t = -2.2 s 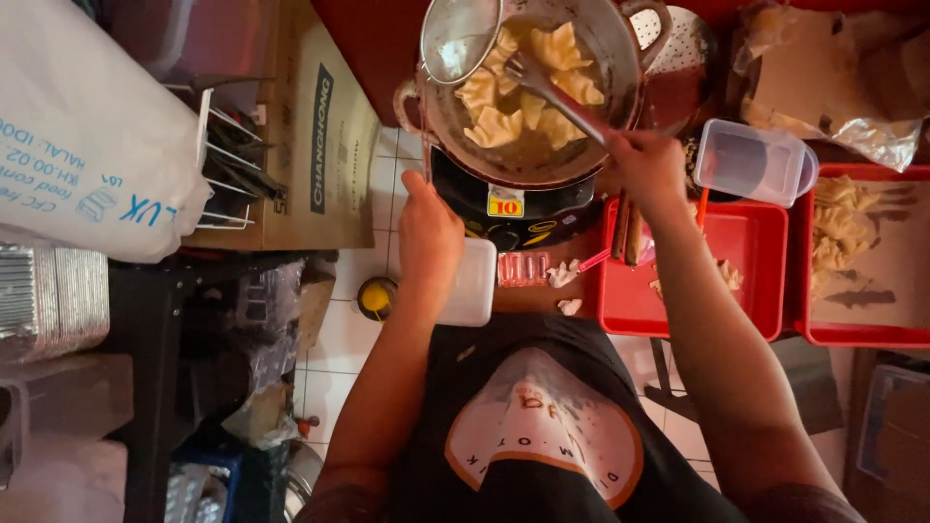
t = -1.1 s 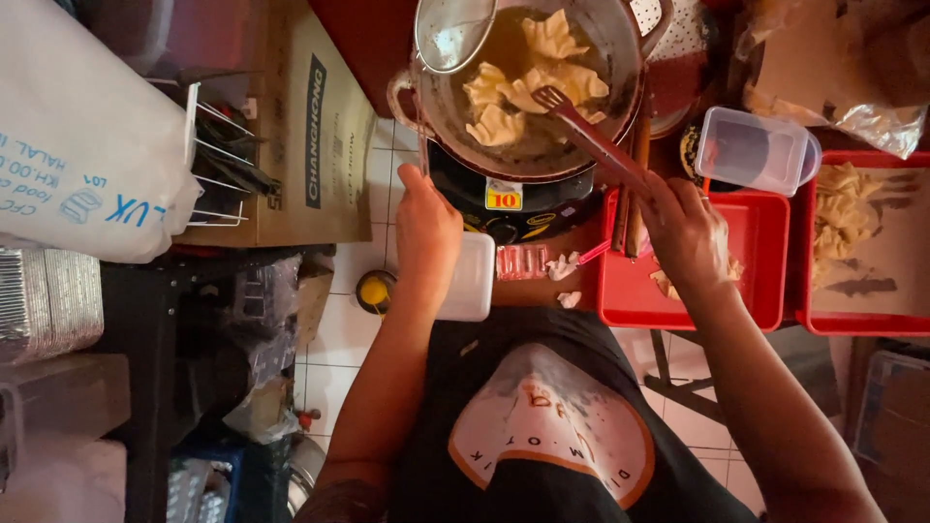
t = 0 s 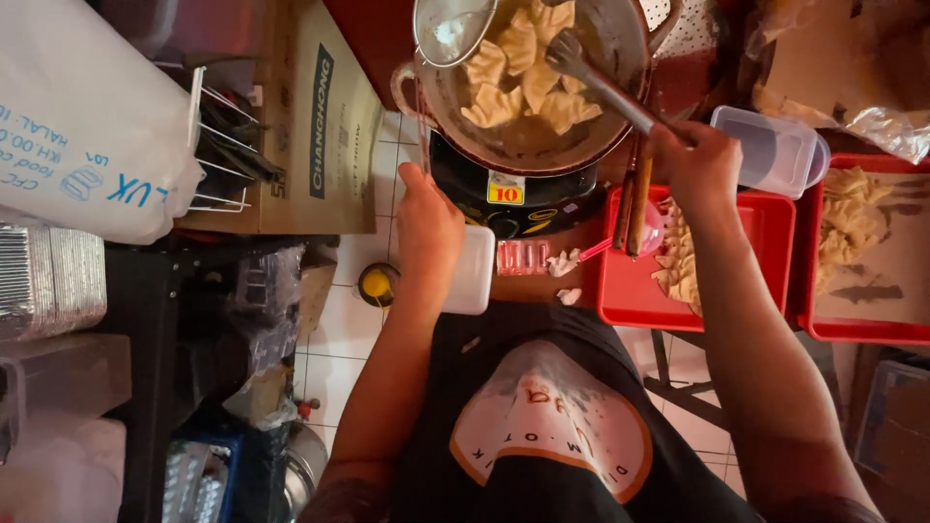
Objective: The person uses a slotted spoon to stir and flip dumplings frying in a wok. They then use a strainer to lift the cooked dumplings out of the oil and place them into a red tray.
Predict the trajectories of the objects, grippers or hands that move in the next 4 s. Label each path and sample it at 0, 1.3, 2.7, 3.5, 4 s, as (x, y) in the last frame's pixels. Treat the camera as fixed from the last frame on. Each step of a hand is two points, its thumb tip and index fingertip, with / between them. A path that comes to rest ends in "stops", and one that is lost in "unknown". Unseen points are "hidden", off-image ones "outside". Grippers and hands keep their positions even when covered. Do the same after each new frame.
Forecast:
metal slotted tongs: (610, 93) (620, 114) (626, 126) (622, 112) (604, 124)
small mesh skimmer with brown handle: (449, 32) (496, 38) (491, 40) (509, 38) (517, 50)
batch of pleated dumplings: (529, 70) (537, 75) (530, 76) (535, 83) (541, 90)
left hand: (429, 182)/(428, 182) (471, 193)/(467, 182) (458, 196)/(457, 194) (465, 192)/(463, 189) (469, 202)/(469, 195)
right hand: (643, 136)/(654, 134) (656, 147)/(661, 132) (652, 161)/(664, 147) (644, 147)/(653, 135) (633, 162)/(645, 145)

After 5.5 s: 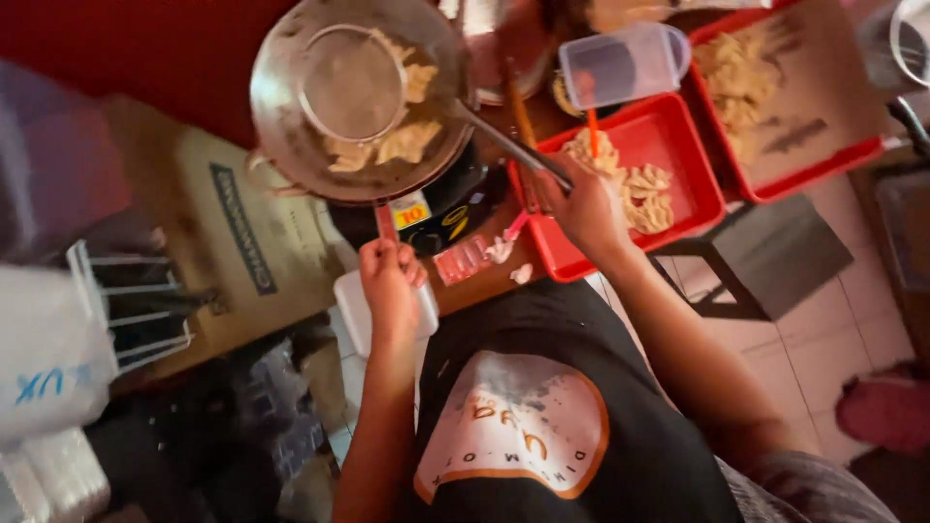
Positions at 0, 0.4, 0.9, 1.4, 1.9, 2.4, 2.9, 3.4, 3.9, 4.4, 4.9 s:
metal slotted tongs: (511, 147) (517, 143) (518, 119) (493, 104) (613, 1) (537, 71) (509, 105) (507, 102) (503, 90) stops
small mesh skimmer with brown handle: (355, 93) (358, 91) (375, 111) (381, 136) (509, 10) (485, 57) (480, 34) (481, 27) (483, 22) (494, 7) (494, 7)
left hand: (385, 241)/(388, 242) (402, 234)/(406, 234) (454, 242)/(458, 242) (476, 242)/(477, 241) (541, 141)/(544, 142) (511, 144)/(517, 145) (509, 164)/(511, 165) (514, 164)/(514, 164) (526, 167)/(522, 160) (714, 148)/(710, 125) (884, 168)/(856, 144)
right hand: (539, 174)/(542, 160) (563, 171)/(565, 161) (586, 146)/(584, 142) (594, 118)/(589, 133) (691, 49)/(678, 79) (577, 101)/(581, 95) (526, 150)/(534, 126) (522, 149)/(531, 123) (538, 138)/(552, 114) (736, 130)/(760, 93) (926, 159)/outside

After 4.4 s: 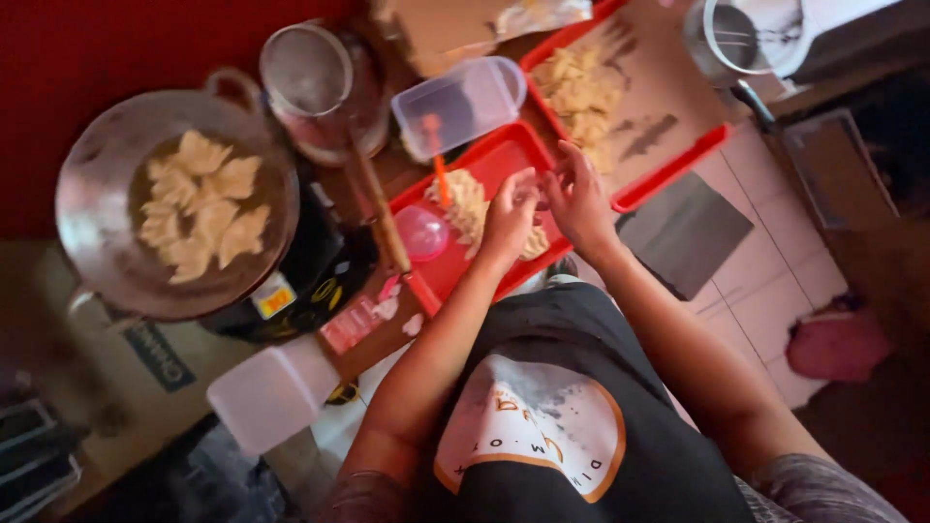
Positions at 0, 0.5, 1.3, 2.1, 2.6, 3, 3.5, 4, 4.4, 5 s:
metal slotted tongs: (349, 157) (349, 157) (349, 157) (349, 157) (349, 157) (349, 157) (349, 157) (351, 139) (361, 116) (323, 215)
large mesh strainer with black handle: (756, 33) (756, 33) (736, 24) (688, 42) (493, 220) (370, 298) (316, 347) (336, 353) (327, 347) (301, 322)
left hand: (541, 193)/(536, 169) (712, 177)/(690, 152) (749, 136)/(732, 130) (750, 129)/(741, 136) (580, 233)/(574, 225) (464, 312)/(469, 303) (410, 367)/(421, 360) (425, 376)/(435, 365) (418, 374)/(430, 362) (396, 354)/(408, 344)
right hand: (549, 178)/(560, 142) (749, 161)/(764, 137) (740, 111)/(740, 122) (720, 160)/(717, 153) (584, 264)/(580, 251) (489, 348)/(481, 322) (422, 239)/(429, 230) (363, 189)/(370, 147) (389, 154)/(395, 135) (407, 256)/(388, 232)

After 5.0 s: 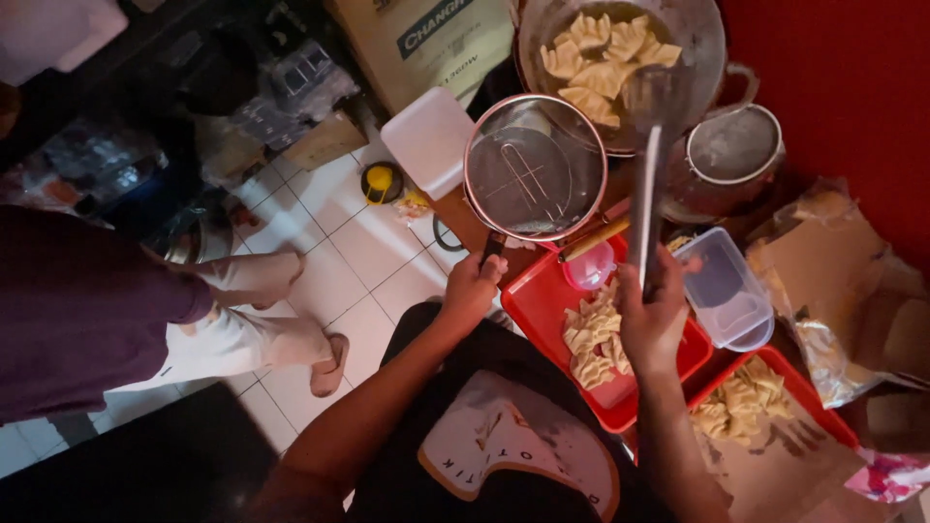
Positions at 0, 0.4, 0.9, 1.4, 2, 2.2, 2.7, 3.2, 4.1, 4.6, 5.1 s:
metal slotted tongs: (648, 182) (622, 157) (630, 148) (626, 126) (613, 137) (627, 135) (645, 149) (628, 144) (634, 103) (621, 124) (602, 131)
large mesh strainer with black handle: (535, 169) (512, 156) (492, 104) (476, 84) (471, 105) (474, 108) (479, 101) (475, 86) (470, 84) (463, 90) (464, 100)
left hand: (499, 258)/(506, 267) (466, 238)/(479, 246) (429, 179)/(439, 193) (421, 164)/(430, 178) (431, 185)/(444, 198) (435, 191)/(449, 201) (441, 185)/(453, 198) (432, 174)/(444, 189) (419, 170)/(431, 183) (405, 163)/(416, 178) (408, 172)/(418, 187)
right hand: (630, 267)/(652, 247) (623, 245)/(635, 217) (628, 190)/(642, 186) (630, 156)/(634, 173) (637, 160)/(622, 181) (643, 172)/(643, 174) (652, 182)/(671, 163) (636, 176)/(653, 163) (624, 135)/(647, 144) (604, 151)/(626, 160) (582, 165)/(606, 167)

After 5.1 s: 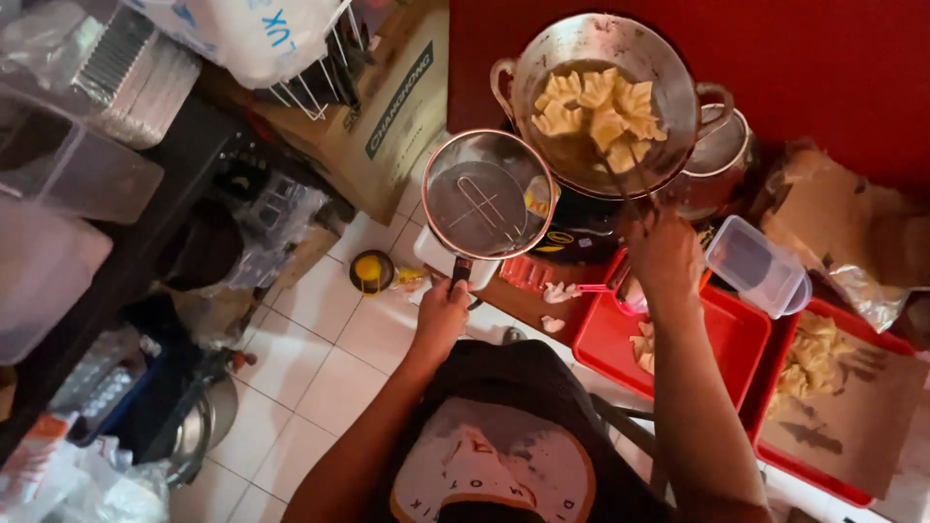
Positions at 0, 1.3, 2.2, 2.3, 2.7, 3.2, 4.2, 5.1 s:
metal slotted tongs: (628, 182) (663, 170) (621, 178) (614, 171) (626, 156) (630, 171) (636, 153) (657, 178)
large mesh strainer with black handle: (488, 196) (521, 217) (512, 193) (507, 189) (493, 174) (496, 173) (492, 161) (520, 156)
batch of pleated dumplings: (599, 112) (600, 116) (621, 111) (617, 109) (606, 103) (597, 102) (591, 98) (619, 102)
left hand: (462, 280)/(474, 289) (521, 313)/(535, 314) (510, 292)/(523, 295) (503, 288)/(517, 292) (478, 272)/(492, 277) (462, 263)/(474, 272) (465, 254)/(478, 262) (508, 254)/(519, 261)
right hand: (636, 223)/(654, 215) (690, 200)/(697, 204) (648, 209)/(645, 221) (637, 203)/(636, 223) (644, 203)/(655, 197) (644, 214)/(658, 211) (657, 181)/(660, 202) (680, 208)/(686, 203)

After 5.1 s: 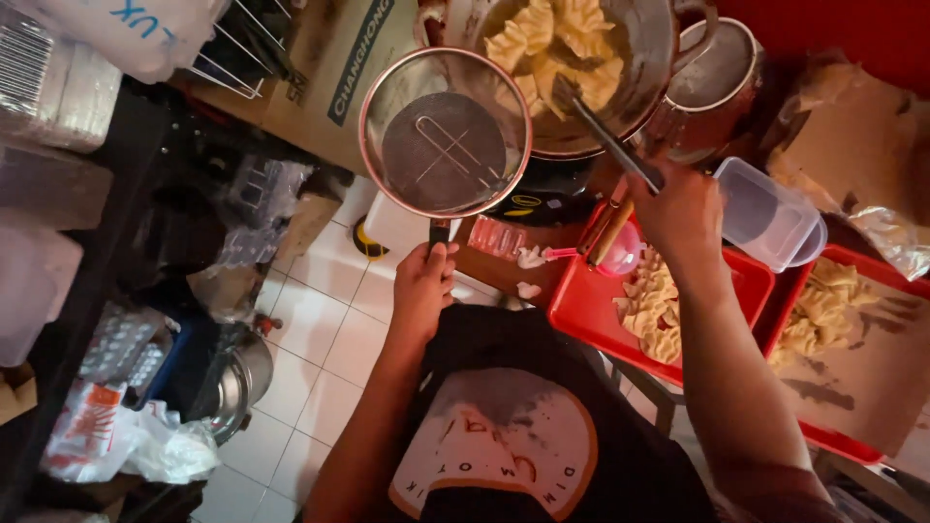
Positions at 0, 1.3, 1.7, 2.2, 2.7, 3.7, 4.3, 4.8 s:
metal slotted tongs: (609, 139) (528, 91) (537, 117) (571, 83) (564, 61) (548, 79) (574, 60) (586, 63)
large mesh strainer with black handle: (445, 134) (404, 96) (399, 99) (404, 108) (412, 111) (408, 105) stops
batch of pleated dumplings: (557, 52) (540, 52) (535, 56) (546, 57) stops
left hand: (441, 244)/(457, 248) (369, 203)/(386, 211) (376, 207)/(393, 214) (390, 217)/(407, 223) (395, 222)/(413, 227) stops
right hand: (634, 175)/(644, 166) (541, 145)/(561, 143) (550, 167)/(575, 164) (581, 121)/(602, 122) (584, 102)/(587, 110) (563, 129)/(582, 126) (592, 109)/(610, 100) (608, 108)/(632, 99)

